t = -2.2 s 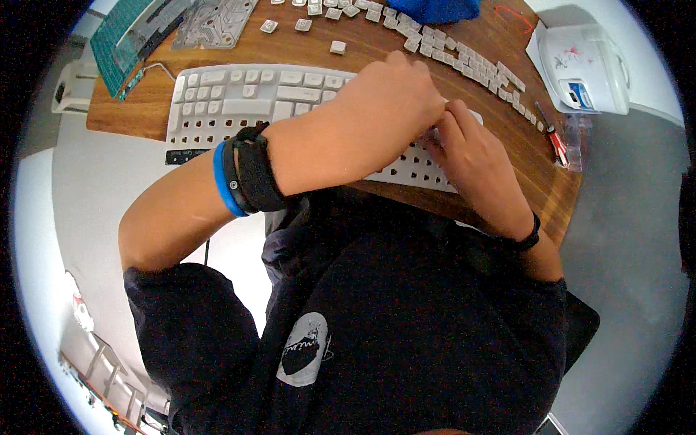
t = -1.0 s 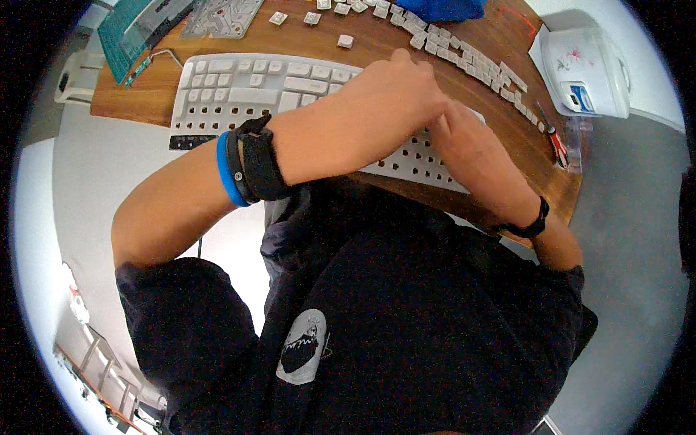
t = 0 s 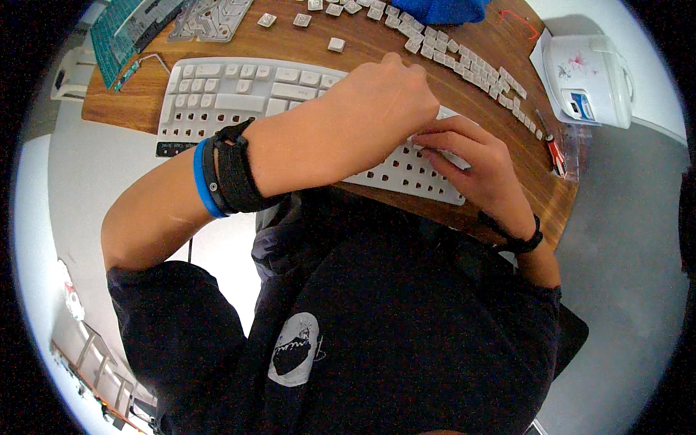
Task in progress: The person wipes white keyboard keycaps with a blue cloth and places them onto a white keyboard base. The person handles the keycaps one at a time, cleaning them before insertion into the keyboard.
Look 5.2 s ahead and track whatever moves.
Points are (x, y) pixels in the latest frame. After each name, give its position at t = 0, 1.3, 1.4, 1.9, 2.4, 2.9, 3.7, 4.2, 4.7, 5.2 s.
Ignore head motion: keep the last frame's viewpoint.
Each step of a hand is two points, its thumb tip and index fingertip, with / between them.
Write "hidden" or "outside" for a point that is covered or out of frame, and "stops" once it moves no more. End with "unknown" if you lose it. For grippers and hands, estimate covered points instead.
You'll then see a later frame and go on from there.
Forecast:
left hand: (388, 128)/(402, 104) (391, 127)/(401, 105) (391, 128)/(402, 106) (377, 126)/(400, 98) (382, 120)/(404, 99) (387, 119)/(402, 105) (402, 116)/(404, 110) (396, 115)/(398, 107) stops
right hand: (429, 159)/(420, 140) (428, 154)/(431, 145) (431, 153)/(432, 144) (413, 146)/(417, 129) (412, 142)/(425, 127) (406, 146)/(421, 124) (421, 137)/(410, 113) (434, 139)/(422, 128) (426, 136)/(420, 118) (417, 143)/(413, 125)

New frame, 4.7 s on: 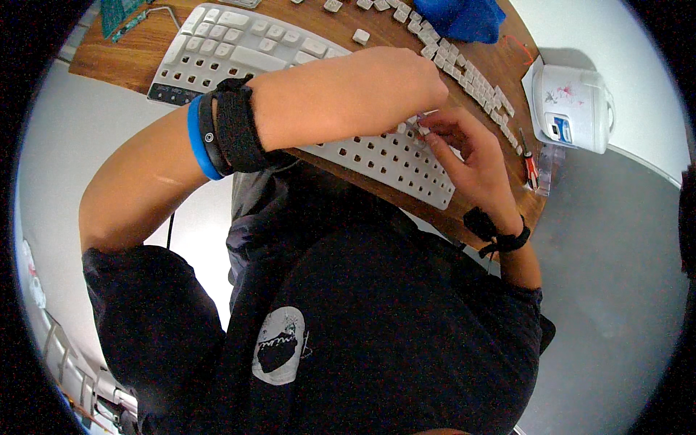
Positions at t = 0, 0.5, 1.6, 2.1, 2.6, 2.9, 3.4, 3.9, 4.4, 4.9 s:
white keycap: (423, 129) (413, 132) (412, 131) (408, 131) (412, 134) (412, 135) (414, 134) (411, 132) (432, 148) (432, 148)
left hand: (402, 116)/(408, 104) (404, 115)/(415, 104) (403, 107)/(412, 103) (396, 114)/(417, 101) (390, 121)/(412, 103) (389, 121)/(413, 104) (395, 119)/(423, 100) (390, 116)/(418, 99) (383, 124)/(409, 104) (409, 113)/(423, 92)
right hand: (426, 139)/(423, 122) (418, 144)/(419, 128) (423, 145)/(417, 133) (426, 162)/(409, 135) (422, 149)/(418, 133) (418, 153)/(420, 139) (418, 149)/(423, 141) (416, 147)/(418, 140) (440, 145)/(438, 125) (492, 93)/(487, 79)

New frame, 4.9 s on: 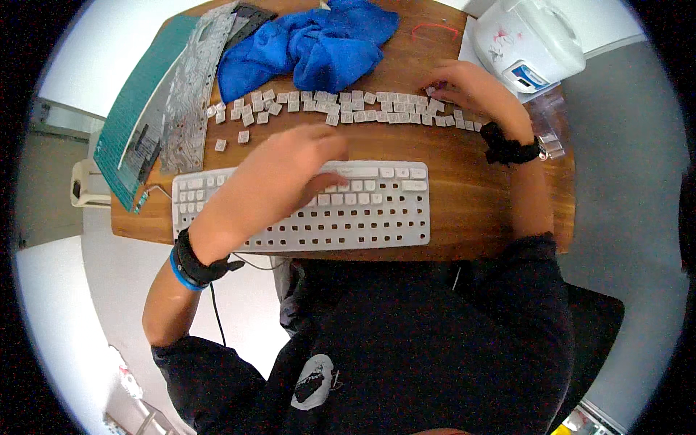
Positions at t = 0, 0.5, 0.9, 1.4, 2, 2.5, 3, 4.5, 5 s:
blue cloth: (313, 49) (324, 39) (305, 49) (309, 52) (279, 42) (312, 44) (303, 58) (325, 62) (254, 97)
white keycap: (431, 91) (404, 42) (391, 27) (377, 12) (384, 31) (352, 23) (320, 18) hidden (324, 157)
white keycap: (438, 94) (438, 94) (438, 94) (438, 94) (438, 94) (437, 88) (336, 62) (365, 30) (380, 182)
left hand: (332, 184)/(336, 158) (327, 49)/(329, 21) (327, 40)/(329, 21) (331, 44)/(333, 22) (358, 34)/(358, 23) (326, 54)/(321, 33) (330, 44)/(325, 24) (309, 44)/(296, 32) (326, 160)/(331, 146)
right hand: (433, 95)/(422, 84) (408, 49)/(399, 37) (350, 37)/(356, 22) (377, 17)/(377, 6) (390, 40)/(391, 35) (437, 85)/(433, 77) (348, 66)/(340, 59) (381, 27)/(389, 25) (394, 189)/(377, 175)

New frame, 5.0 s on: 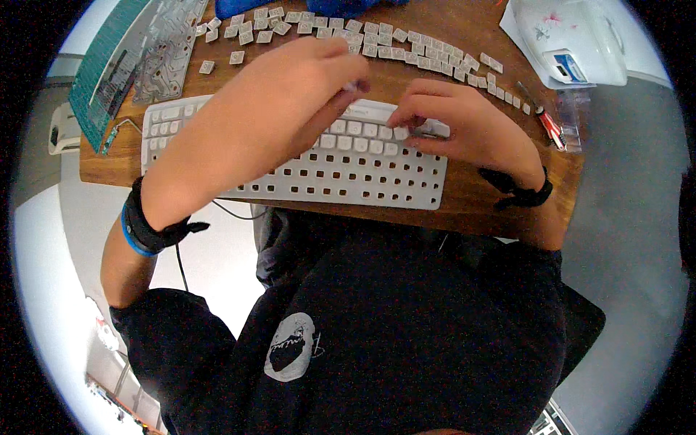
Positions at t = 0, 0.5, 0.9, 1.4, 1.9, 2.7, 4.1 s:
white keycap: (350, 86) (373, 126) (369, 138) (359, 138) (368, 135) (357, 139) (360, 146)
white keycap: (400, 133) (410, 142) (417, 137) (408, 139) (407, 138) (410, 146) (399, 146)
left hand: (342, 95)/(352, 79) (366, 136)/(390, 117) (363, 150)/(373, 129) (355, 152)/(364, 126) (360, 151)/(364, 127) (356, 153)/(361, 124) (353, 158)/(357, 133)
right hand: (412, 144)/(396, 124) (414, 155)/(406, 129) (420, 152)/(410, 131) (411, 153)/(399, 135) (410, 154)/(401, 137) (420, 157)/(407, 140) (415, 159)/(412, 148)

